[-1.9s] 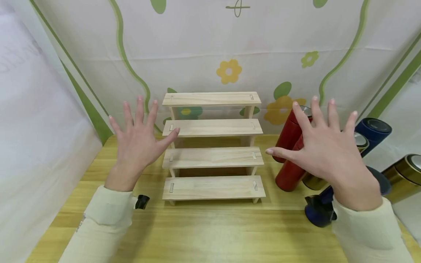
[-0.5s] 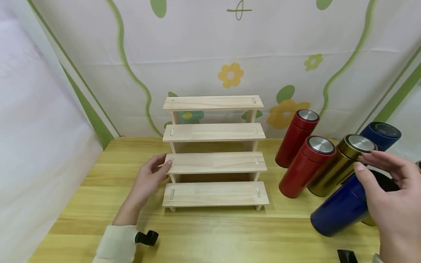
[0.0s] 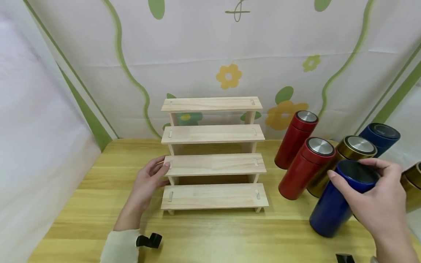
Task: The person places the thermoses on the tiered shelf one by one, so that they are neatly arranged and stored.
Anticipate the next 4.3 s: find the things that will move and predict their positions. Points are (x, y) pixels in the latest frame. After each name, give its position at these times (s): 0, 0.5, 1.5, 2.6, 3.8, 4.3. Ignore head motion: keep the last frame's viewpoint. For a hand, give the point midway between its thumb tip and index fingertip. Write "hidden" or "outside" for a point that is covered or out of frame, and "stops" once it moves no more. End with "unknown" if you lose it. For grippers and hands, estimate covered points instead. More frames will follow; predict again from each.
blue thermos with dark lid: (342, 199) (343, 199) (347, 198) (344, 194) (340, 183) (318, 166)
right hand: (352, 166) (359, 167) (354, 171) (353, 175) (354, 161) (331, 138)

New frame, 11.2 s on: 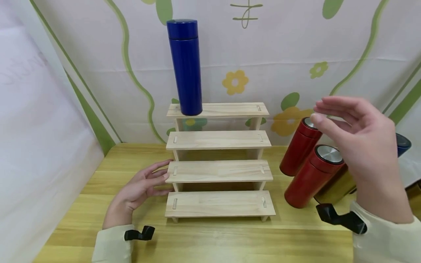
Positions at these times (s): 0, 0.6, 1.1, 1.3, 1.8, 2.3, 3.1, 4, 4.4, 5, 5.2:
red thermos with silver lid: (313, 176) (313, 176) (313, 176) (313, 176) (312, 176) (311, 175) (314, 158) (308, 137) (306, 133) (298, 129) (295, 126)
right hand: (320, 111) (332, 136) (336, 147) (334, 148) (322, 153) (315, 155) (319, 140) (310, 118) (306, 113) (298, 106) (295, 102)

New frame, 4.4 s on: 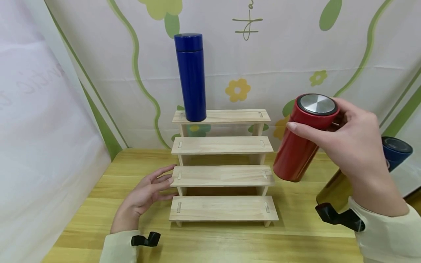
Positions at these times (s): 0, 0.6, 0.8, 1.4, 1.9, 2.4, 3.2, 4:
red thermos with silver lid: (305, 137) (297, 133) (294, 130) (283, 127) (277, 122) (269, 114) (260, 108) (249, 102)
right hand: (304, 118) (297, 112) (294, 108) (282, 103) (273, 96) (264, 88) (255, 81) (244, 74)

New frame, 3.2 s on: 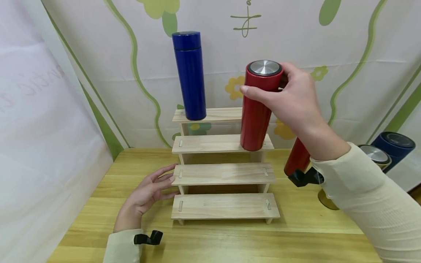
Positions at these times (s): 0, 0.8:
red thermos with silver lid: (259, 106) (248, 100)
right hand: (254, 78) (242, 72)

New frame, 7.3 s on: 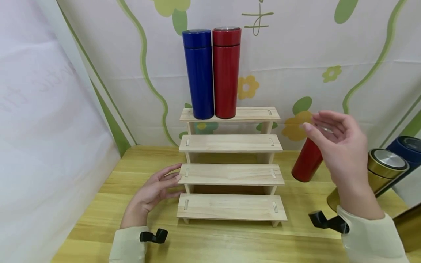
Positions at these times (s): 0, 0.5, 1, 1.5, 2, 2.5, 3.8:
gold thermos with silver lid: (372, 176) (372, 176) (372, 176) (372, 176) (364, 183) (364, 182) (374, 174)
right hand: (314, 120) (321, 142) (347, 145) (403, 146) (390, 154) (374, 162) (381, 155)

